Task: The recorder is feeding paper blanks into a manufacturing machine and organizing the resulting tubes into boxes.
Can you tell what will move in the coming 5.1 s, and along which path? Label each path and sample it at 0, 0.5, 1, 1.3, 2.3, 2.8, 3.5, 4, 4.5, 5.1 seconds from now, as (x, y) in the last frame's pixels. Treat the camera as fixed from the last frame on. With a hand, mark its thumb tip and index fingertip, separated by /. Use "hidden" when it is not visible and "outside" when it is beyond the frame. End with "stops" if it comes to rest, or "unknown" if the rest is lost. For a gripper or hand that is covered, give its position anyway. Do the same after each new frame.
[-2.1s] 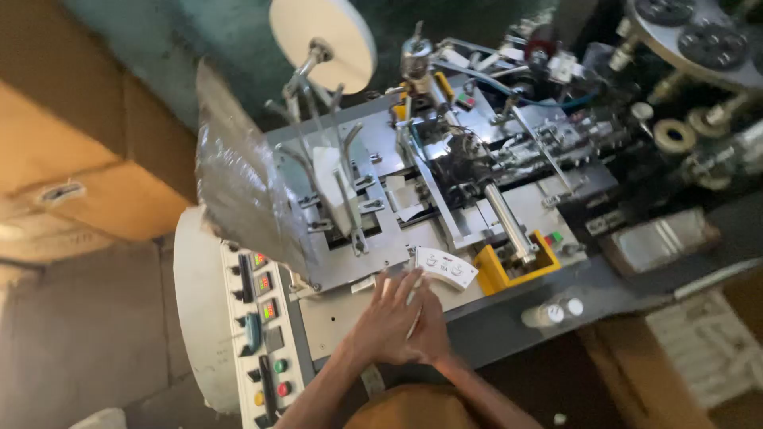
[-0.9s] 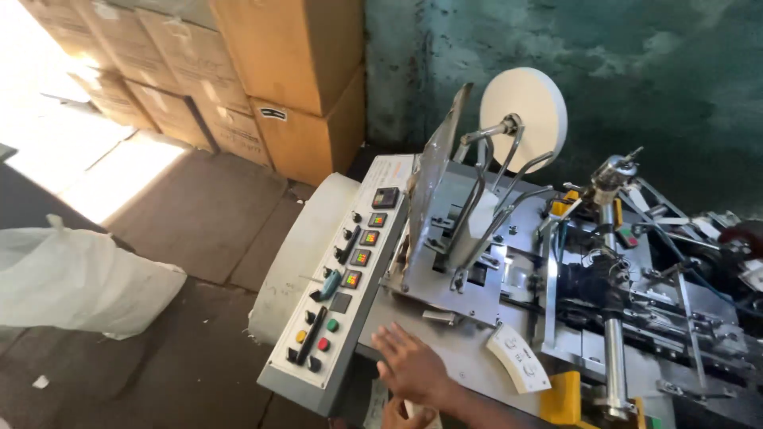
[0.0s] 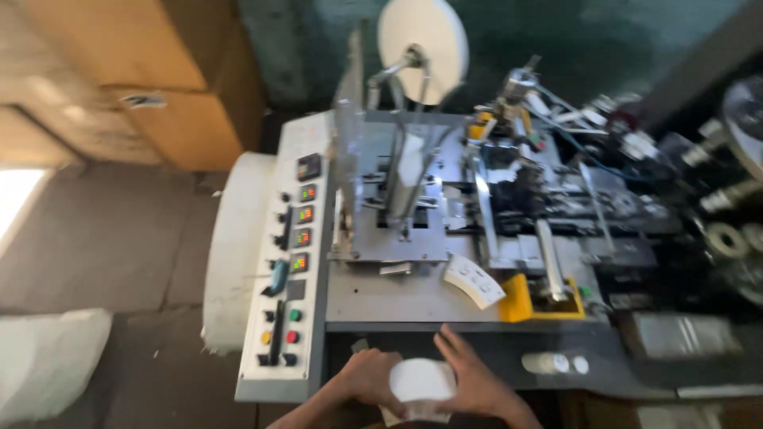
thick stack of white paper blanks: (422, 384) (449, 313) (485, 331) (438, 325) (416, 318) (400, 314) (401, 293) (405, 294) (397, 298) (400, 299)
left hand: (401, 416)/(395, 370) (479, 381)/(503, 323) (484, 389)/(506, 340) (453, 365)/(460, 328) unknown
right hand: (434, 408)/(441, 336) (450, 352)/(446, 337) (474, 293)/(454, 284) (421, 385)/(417, 371) (418, 334)/(430, 304) (403, 339)/(412, 296) (401, 327)/(417, 271) (417, 316)/(460, 263) (391, 326)/(415, 284) (473, 308)/(492, 249)

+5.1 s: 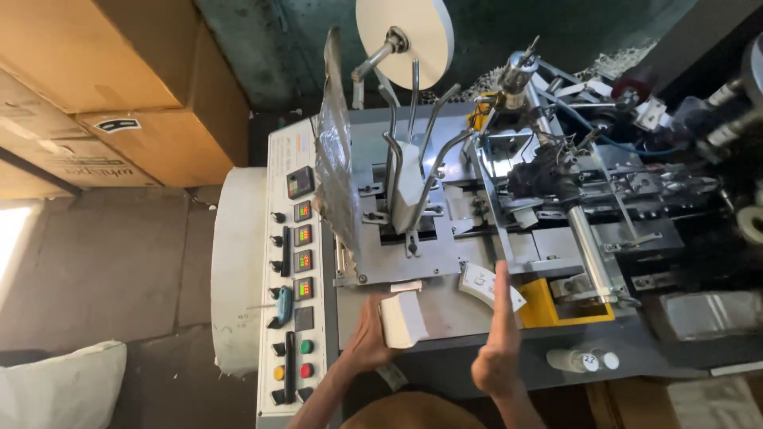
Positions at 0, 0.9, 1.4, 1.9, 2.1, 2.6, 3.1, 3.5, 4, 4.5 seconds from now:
thick stack of white paper blanks: (402, 319) (496, 153) (423, 154) (413, 159) stops
stack of curved printed paper blanks: (489, 287) (489, 287) (489, 287) (489, 287) (489, 287) (484, 285) (490, 291) (504, 301) stops
bundle of curved printed paper blanks: hidden hidden hidden hidden hidden hidden hidden (446, 317) (436, 317) (433, 329)
left hand: (406, 340)/(392, 295) (421, 176)/(386, 131) (386, 135)/(409, 140) (404, 289)/(418, 287) (413, 319)/(421, 320) (408, 335)/(409, 322) (436, 340)/(434, 318) (447, 334)/(442, 292) (428, 332)/(414, 285) (416, 333)/(414, 311)
right hand: (484, 346)/(497, 272) (466, 220)/(532, 182) (437, 194)/(455, 166) (430, 200)/(431, 198) (427, 202)/(429, 206) (487, 289)/(490, 276) (498, 314)/(508, 304) (452, 351)/(448, 315) (437, 338)/(445, 325) (481, 319)/(489, 309)

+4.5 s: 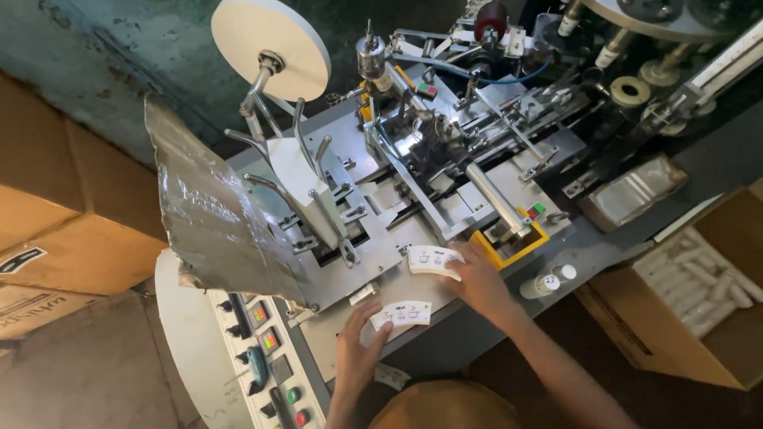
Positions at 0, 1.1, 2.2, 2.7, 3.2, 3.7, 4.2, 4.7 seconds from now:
left hand: (389, 326)/(378, 307) (394, 318)/(367, 285) (411, 310)/(394, 280) (393, 327)/(368, 290) (397, 337)/(378, 300) (413, 312)/(398, 279) (393, 319)/(371, 290) (390, 341)/(372, 305)
right hand: (442, 282)/(444, 269) (418, 319)/(419, 306) (424, 327)/(406, 298) (416, 322)/(412, 309) (445, 278)/(448, 262) (423, 328)/(403, 295) (413, 322)/(416, 305) (439, 287)/(441, 271)

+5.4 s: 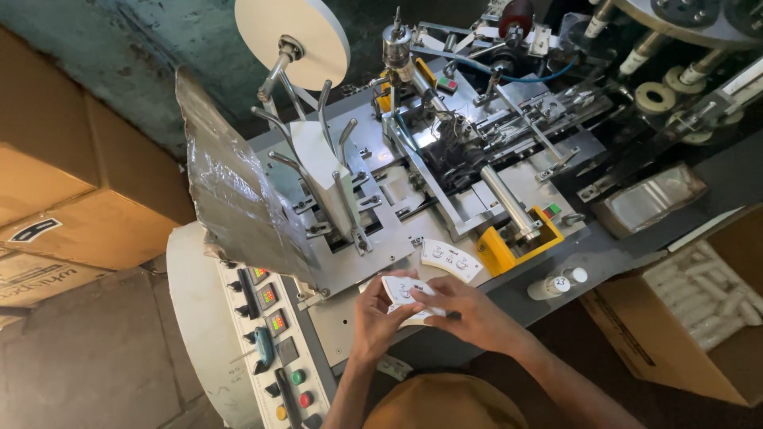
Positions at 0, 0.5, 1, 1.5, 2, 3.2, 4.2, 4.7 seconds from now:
left hand: (421, 305)/(409, 273) (398, 327)/(379, 289) (405, 323)/(382, 293) (422, 308)/(409, 274) (401, 327)/(381, 292) (418, 306)/(408, 279) (403, 322)/(384, 289) (425, 306)/(411, 274)
right hand: (429, 326)/(416, 293) (419, 324)/(420, 312) (457, 273)/(463, 263) (429, 329)/(414, 295) (422, 328)/(423, 314) (427, 324)/(419, 297) (461, 278)/(469, 269) (432, 328)/(420, 295)

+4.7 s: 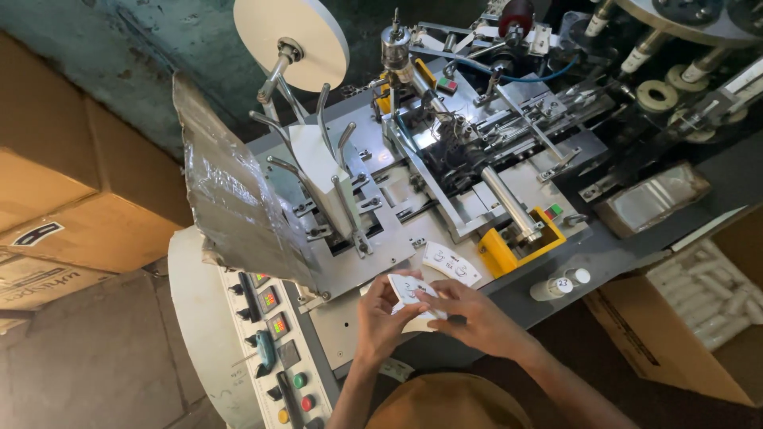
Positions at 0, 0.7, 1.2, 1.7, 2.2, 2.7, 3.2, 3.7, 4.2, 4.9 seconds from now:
stack of curved printed paper blanks: (451, 263) (451, 263) (451, 263) (451, 263) (451, 263) (451, 263) (451, 263) (451, 263) (451, 263) (417, 298)
bundle of curved printed paper blanks: (414, 321) (409, 313) (414, 310) (413, 318) (407, 311) (382, 300) (387, 301) (390, 310) (387, 300) (386, 309)
left hand: (426, 305)/(411, 273) (394, 328)/(384, 296) (421, 308)/(401, 275) (422, 297)/(410, 271) (398, 330)/(379, 291) (371, 319)/(350, 287) (402, 311)/(386, 282) (393, 296)/(380, 280) (370, 320)/(352, 298) (425, 316)/(409, 275)
right hand: (433, 327)/(420, 294) (432, 309)/(433, 296) (467, 289)/(471, 267) (435, 315)/(428, 287) (424, 328)/(421, 313) (424, 291)/(428, 271) (461, 291)/(463, 269) (410, 305)/(411, 289) (412, 301)/(415, 284) (433, 321)/(421, 285)

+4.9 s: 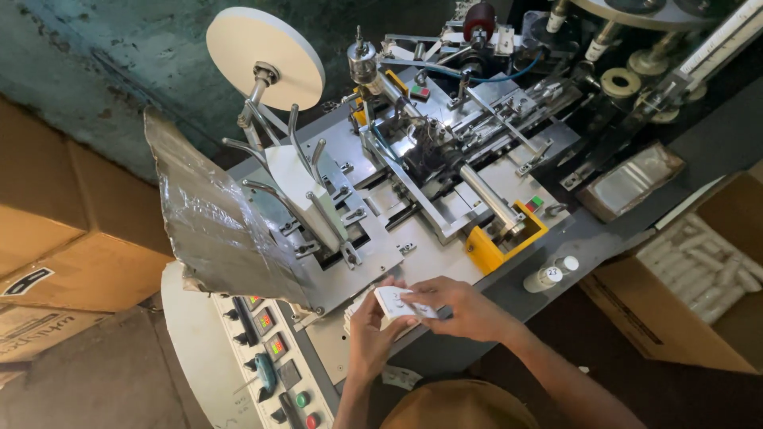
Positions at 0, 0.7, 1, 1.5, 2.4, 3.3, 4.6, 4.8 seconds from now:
stack of curved printed paper blanks: (405, 303) (377, 293) (377, 310) hidden hidden hidden hidden hidden
bundle of curved printed paper blanks: (372, 317) (372, 317) (381, 323) (394, 325) (412, 298) (402, 293) stops
left hand: (415, 320)/(395, 282) (352, 312)/(340, 301) (361, 323)/(344, 304) unknown
right hand: (424, 324)/(407, 290) (397, 307)/(396, 298) (391, 325)/(388, 303) (404, 330)/(390, 305) (410, 319)/(409, 283) (405, 316)/(411, 270) stops

